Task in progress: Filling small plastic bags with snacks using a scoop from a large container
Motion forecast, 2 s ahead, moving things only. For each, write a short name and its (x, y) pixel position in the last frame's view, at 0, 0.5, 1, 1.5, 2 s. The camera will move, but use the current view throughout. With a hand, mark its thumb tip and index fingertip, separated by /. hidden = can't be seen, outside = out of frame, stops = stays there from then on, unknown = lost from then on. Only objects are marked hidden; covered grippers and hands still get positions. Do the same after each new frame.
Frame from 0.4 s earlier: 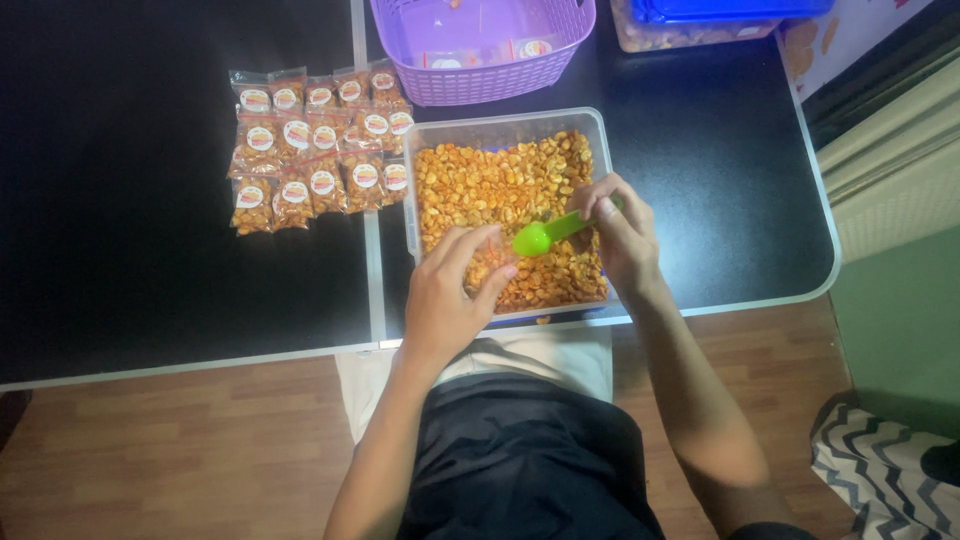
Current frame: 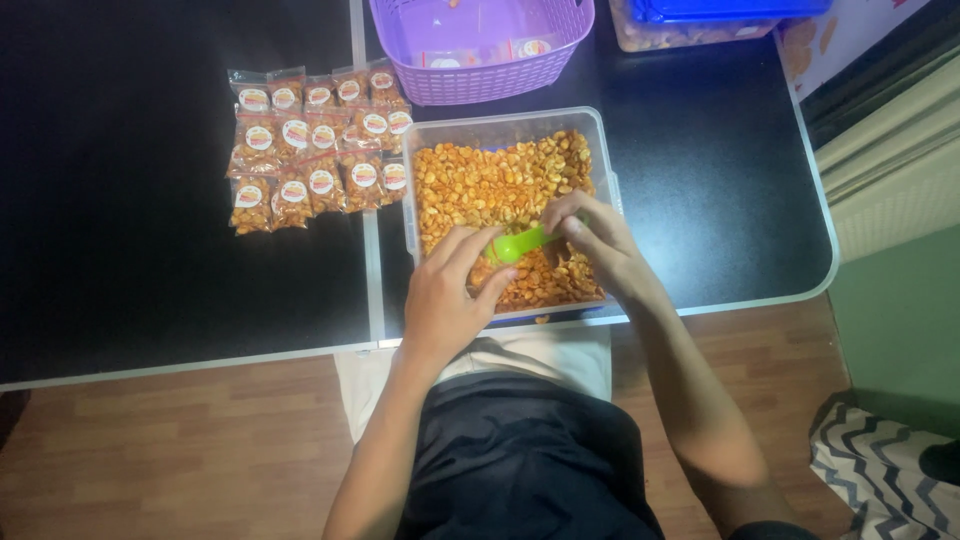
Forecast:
green plastic scoop: (525, 240) (516, 243) (557, 210) (539, 218) (528, 246)
left hand: (516, 272)/(504, 228) (516, 273)/(500, 225) (506, 284)/(492, 237) (509, 267)/(487, 216) (494, 262)/(485, 216)
right hand: (565, 222)/(541, 233) (553, 222)/(531, 236) (613, 193)/(582, 199) (556, 195)/(540, 208) (531, 226)/(519, 246)

